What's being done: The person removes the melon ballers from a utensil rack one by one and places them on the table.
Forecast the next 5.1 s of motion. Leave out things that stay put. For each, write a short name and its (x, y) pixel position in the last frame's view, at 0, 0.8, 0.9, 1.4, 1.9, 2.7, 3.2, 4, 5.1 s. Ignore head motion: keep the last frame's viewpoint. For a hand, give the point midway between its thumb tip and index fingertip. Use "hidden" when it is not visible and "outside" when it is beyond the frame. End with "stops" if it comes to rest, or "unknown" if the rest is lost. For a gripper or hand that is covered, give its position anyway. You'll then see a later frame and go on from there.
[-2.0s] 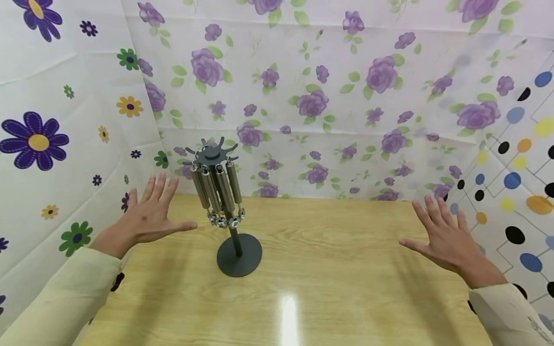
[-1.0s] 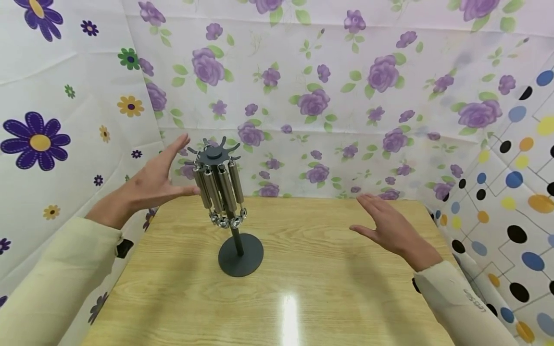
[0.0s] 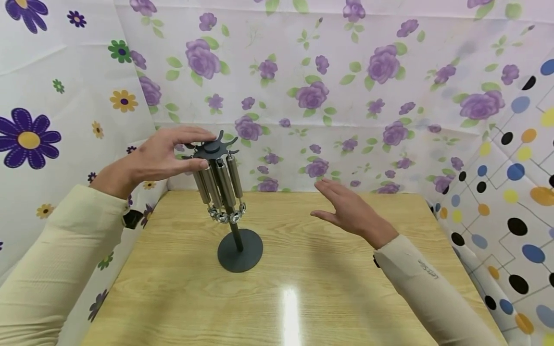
steel melon baller with oval scoop: hidden hidden hidden hidden hidden (236, 171) (247, 170) (276, 179) (287, 208)
right hand: (311, 199) (288, 185) (282, 184) (264, 176) (252, 167) (235, 167) (241, 165) (270, 176) (282, 201)

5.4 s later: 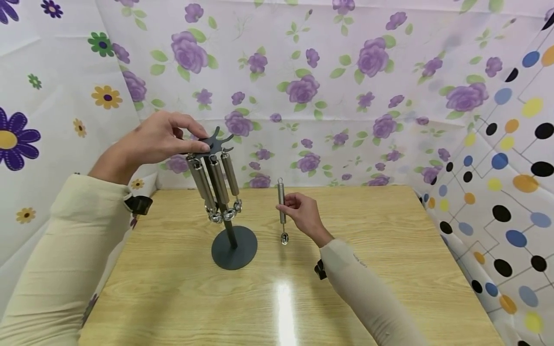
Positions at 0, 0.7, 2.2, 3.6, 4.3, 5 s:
steel melon baller with oval scoop: (282, 210) (283, 227) (284, 248) stops
right hand: (276, 203) (278, 219) (277, 238) (270, 200) (249, 182) (232, 182)

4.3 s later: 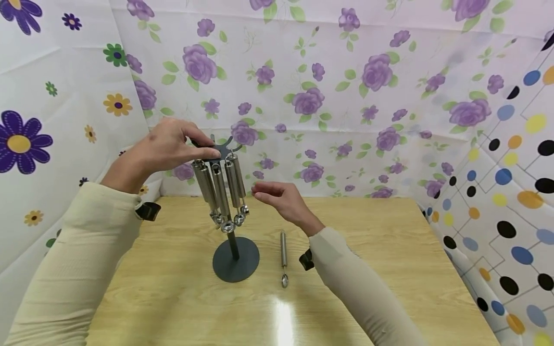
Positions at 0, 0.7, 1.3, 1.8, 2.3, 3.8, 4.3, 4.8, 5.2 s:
steel melon baller with round scoop: hidden (236, 183) (249, 179) (264, 182) (276, 188) (301, 226) (304, 239) (303, 248) (302, 254)
right hand: (254, 190) (237, 189) (244, 185) (257, 189) (270, 194) (295, 229) (297, 238) (297, 247) (295, 251)

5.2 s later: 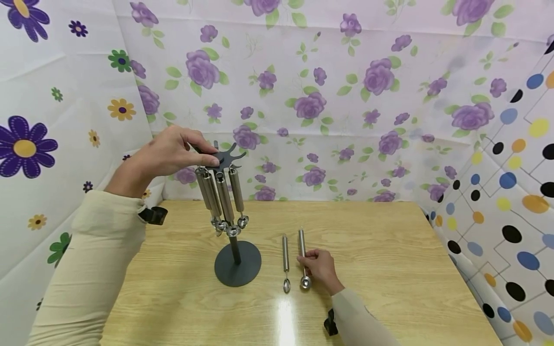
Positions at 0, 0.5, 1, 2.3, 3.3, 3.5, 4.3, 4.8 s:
steel melon baller with round scoop: hidden hidden hidden hidden hidden hidden (242, 190) (256, 186)
right hand: (297, 255) (298, 259) (296, 260) (300, 227) (272, 190) (264, 188) (238, 196) (251, 192)

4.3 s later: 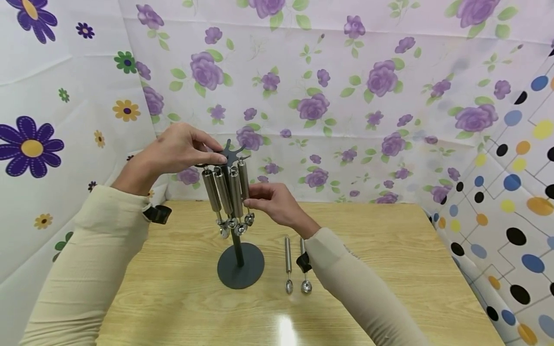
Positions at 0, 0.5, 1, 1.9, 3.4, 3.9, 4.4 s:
steel melon baller with round scoop: (246, 190) (259, 187) (278, 191) (295, 200) (311, 222) (318, 230) (324, 237)
right hand: (242, 197) (255, 193) (273, 198) (289, 207) (305, 226) (311, 234) (317, 239)

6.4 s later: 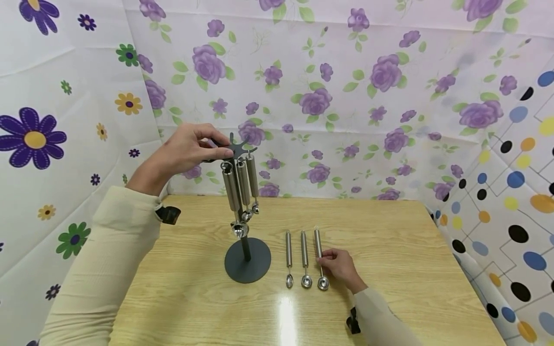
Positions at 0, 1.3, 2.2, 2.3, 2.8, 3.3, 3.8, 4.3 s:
right hand: (314, 257) (314, 257) (317, 255) (318, 253) (304, 234) (295, 214) (281, 199) (261, 187)

